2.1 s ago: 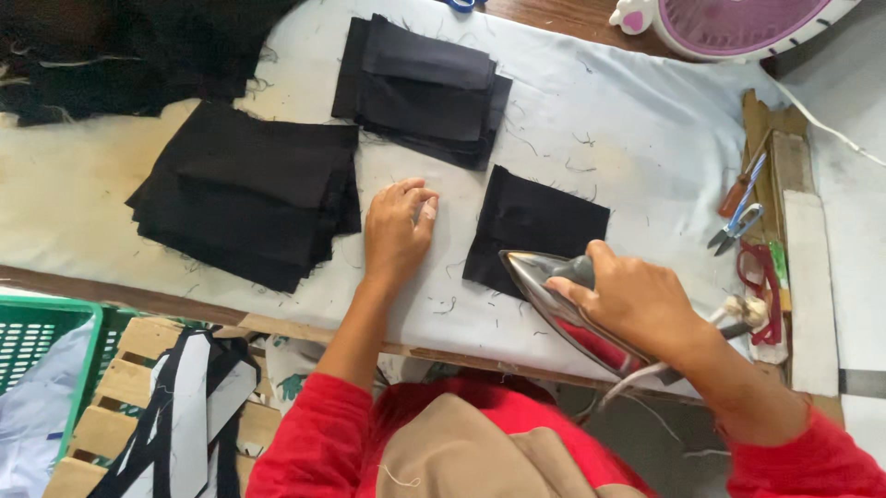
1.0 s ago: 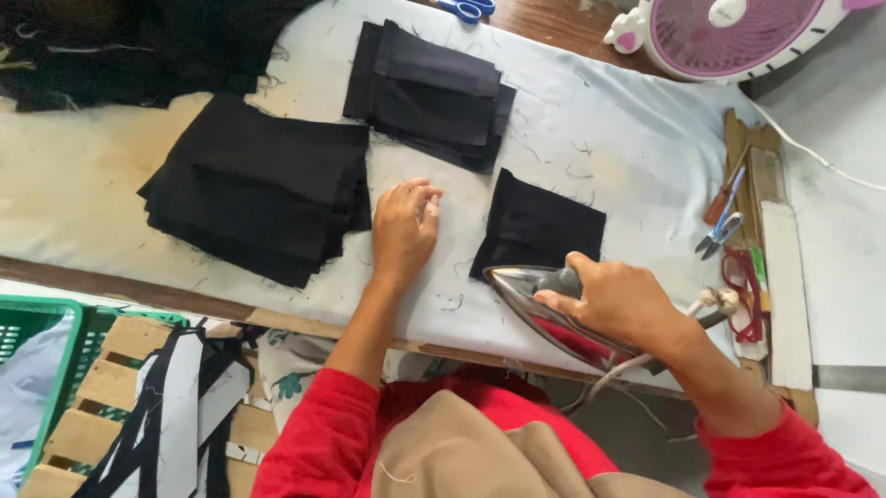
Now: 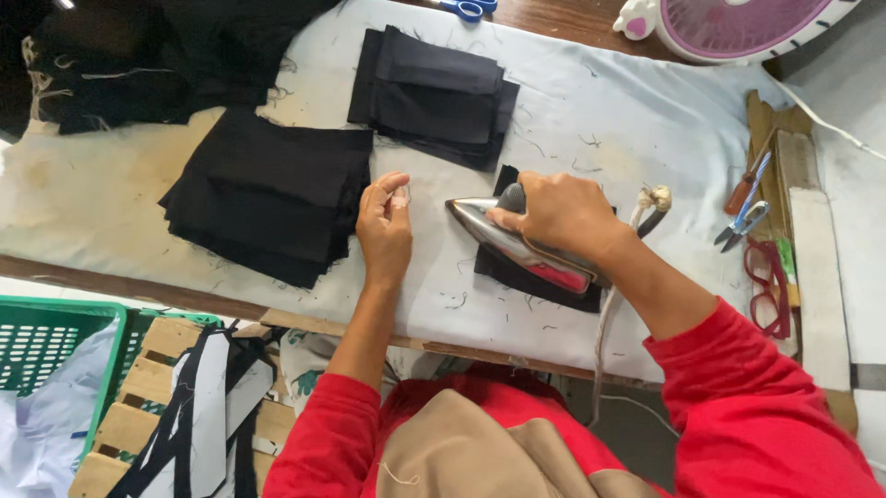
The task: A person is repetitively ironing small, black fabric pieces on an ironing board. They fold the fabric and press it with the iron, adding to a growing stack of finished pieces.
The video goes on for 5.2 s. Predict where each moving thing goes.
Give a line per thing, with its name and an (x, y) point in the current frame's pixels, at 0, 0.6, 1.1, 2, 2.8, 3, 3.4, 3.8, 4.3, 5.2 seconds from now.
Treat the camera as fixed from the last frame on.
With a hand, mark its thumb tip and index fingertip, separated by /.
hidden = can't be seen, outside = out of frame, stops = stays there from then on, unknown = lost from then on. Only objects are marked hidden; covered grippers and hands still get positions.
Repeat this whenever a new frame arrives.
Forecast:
gray and silver clothes iron: (529, 243) (540, 234) (572, 233) (634, 161) (655, 146) (657, 142) (657, 139) (650, 137) (644, 138) (657, 148)
black fabric square: (537, 260) (537, 260) (537, 260) (537, 260) (559, 189) (481, 101) (393, 82) stops
black fabric square: (266, 194) (266, 194) (266, 194) (266, 194) (266, 194) (266, 194) (266, 194) (266, 194) (284, 187) (581, 149)
left hand: (399, 195)/(408, 180) (398, 196)/(406, 183) (402, 199)/(411, 185) (421, 200)/(427, 193) (511, 166)/(502, 169) (432, 77)/(424, 74) (334, 67)/(325, 64) (349, 167)/(314, 148) (235, 165)/(181, 138) (488, 138)/(480, 122)
right hand: (496, 219)/(529, 197) (507, 199)/(544, 181) (541, 199)/(579, 184) (601, 118)/(651, 106) (614, 96)/(655, 96) (621, 100)/(652, 90) (620, 93)/(653, 81) (616, 87)/(655, 88) (614, 89)/(648, 76) (637, 110)/(665, 123)

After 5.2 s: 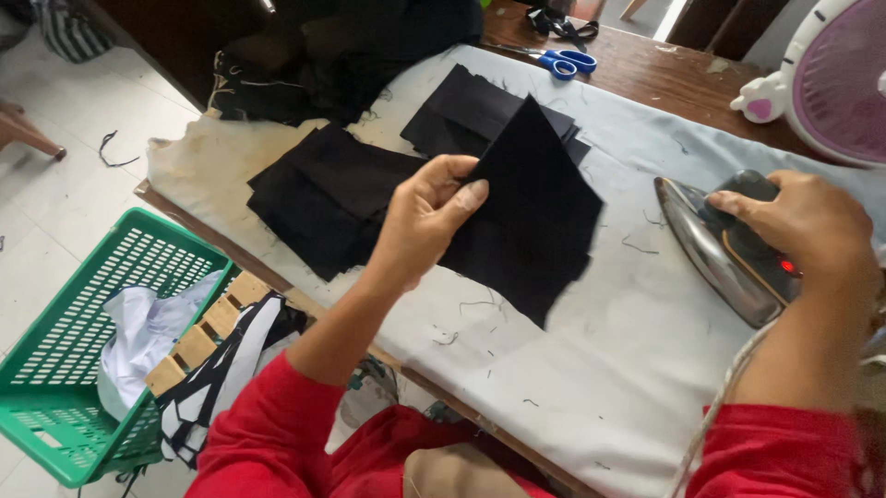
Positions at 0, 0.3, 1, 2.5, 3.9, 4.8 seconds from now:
gray and silver clothes iron: (734, 246) (736, 245) (535, 282) (495, 309) (499, 300) (537, 253)
black fabric square: (523, 214) (535, 277) (513, 277) stops
left hand: (484, 188)/(487, 172) (485, 245)/(486, 236) (399, 230)/(403, 221) (385, 232)/(392, 223) stops
right hand: (713, 199)/(754, 221) (714, 199)/(762, 214) (494, 260)/(550, 235) (463, 288)/(514, 273) (470, 282)/(522, 261) (501, 213)/(555, 205)

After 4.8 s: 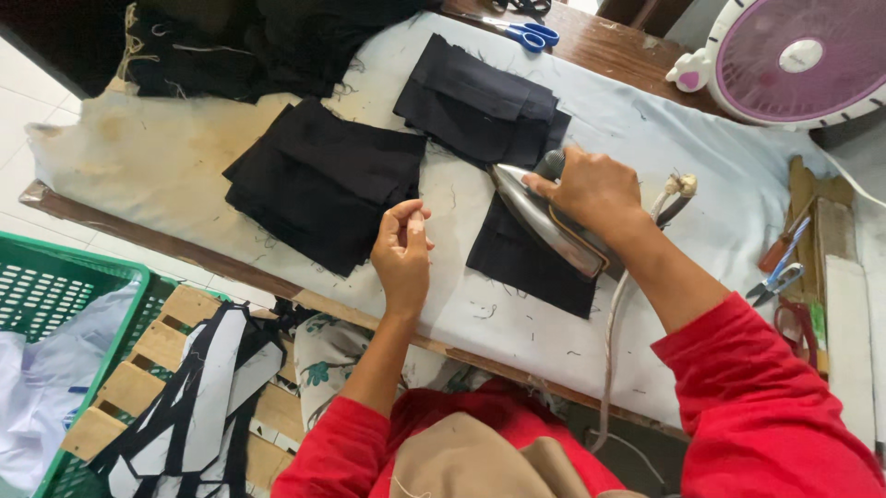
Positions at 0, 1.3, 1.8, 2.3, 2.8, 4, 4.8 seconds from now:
gray and silver clothes iron: (561, 217) (566, 310) (635, 239) (601, 214) (642, 210) (540, 222) (664, 200)
left hand: (414, 215)/(420, 205) (415, 216)/(420, 205) (483, 243)/(462, 207) (479, 242)/(463, 211) (473, 240)/(461, 215) (430, 221)/(436, 210) (462, 227)/(460, 224)
right hand: (527, 182)/(569, 171) (537, 281)/(580, 261) (609, 208)/(636, 201) (566, 198)/(588, 180) (611, 174)/(638, 173) (504, 188)/(542, 179) (638, 151)/(678, 148)

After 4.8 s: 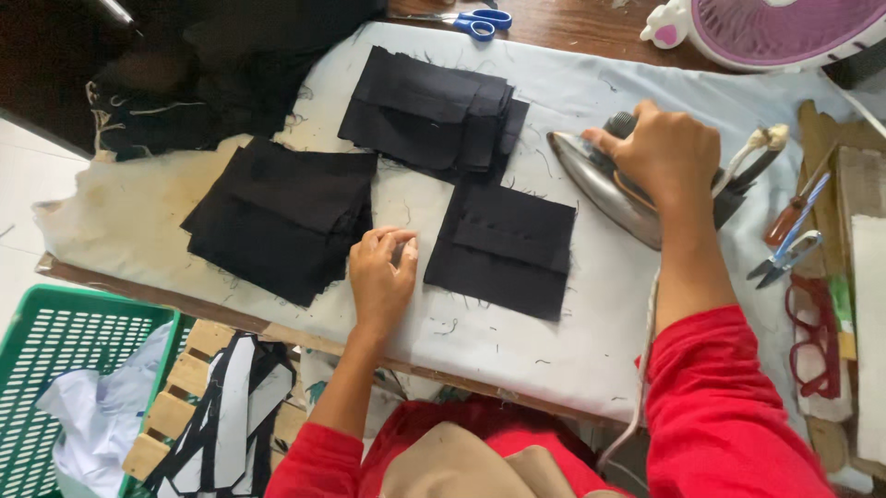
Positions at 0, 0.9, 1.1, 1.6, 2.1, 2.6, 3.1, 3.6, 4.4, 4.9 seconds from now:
gray and silver clothes iron: (630, 183) (653, 176) (651, 175) (654, 176) (687, 184) (673, 160) (670, 163) (663, 155) (661, 153) (662, 196)
black fabric square: (501, 248) (480, 113) (434, 66) (413, 102) stops
black fabric square: (281, 217) (281, 217) (281, 217) (281, 217) (281, 217) (294, 212) (447, 234) (542, 264) (548, 272) (548, 272)
left hand: (413, 244)/(412, 240) (428, 85)/(439, 72) (369, 59)/(377, 45) (363, 147)/(343, 127) (345, 228)/(328, 214) (322, 217)/(316, 226) (460, 220)/(447, 244) (478, 246)/(457, 236) (573, 279)/(555, 232) (402, 243)/(412, 225)
right hand: (589, 135)/(640, 123) (612, 122)/(642, 113) (610, 122)/(641, 114) (606, 118)/(646, 134) (671, 134)/(691, 118) (642, 99)/(676, 110) (637, 108)/(672, 103) (638, 98)/(675, 87) (639, 98)/(676, 87) (634, 156)/(676, 161)

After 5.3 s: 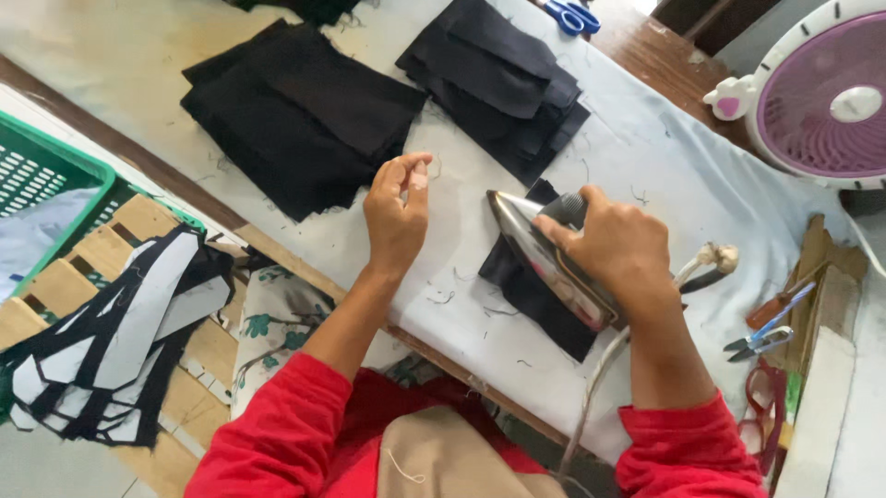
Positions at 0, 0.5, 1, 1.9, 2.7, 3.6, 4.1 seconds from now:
gray and silver clothes iron: (565, 260) (544, 259) (536, 288) (589, 231) (592, 224) (646, 259) (631, 231)
left hand: (420, 166)/(428, 159) (413, 163)/(423, 155) (414, 166)/(423, 158) (426, 171)/(435, 163) (433, 173)/(442, 165) (436, 179)/(445, 171) (437, 180)/(448, 172)
right hand: (538, 224)/(582, 202) (515, 233)/(565, 213) (507, 268)/(559, 246) (565, 193)/(617, 177) (569, 195)/(618, 172) (621, 253)/(656, 225) (610, 201)/(651, 181)

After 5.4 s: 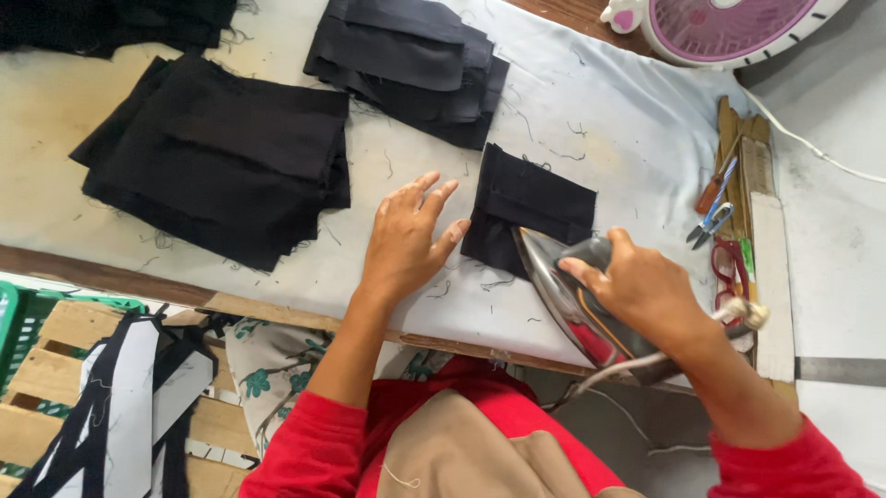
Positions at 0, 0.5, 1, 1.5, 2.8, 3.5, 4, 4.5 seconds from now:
gray and silver clothes iron: (588, 304) (576, 295) (564, 295) (592, 260) (535, 213) (589, 234) (587, 302) (566, 293)
left hand: (465, 226)/(454, 184) (458, 221)/(449, 186) (453, 217)/(447, 186) (409, 186)/(413, 173) (396, 195)/(398, 174) (470, 250)/(470, 214) (450, 219)/(448, 195) (439, 216)/(439, 197)
right hand: (569, 265)/(611, 249) (557, 254)/(598, 238) (538, 266)/(577, 242) (565, 233)/(595, 213) (503, 174)/(542, 155) (566, 193)/(607, 179) (565, 272)/(597, 250) (539, 244)/(578, 228)

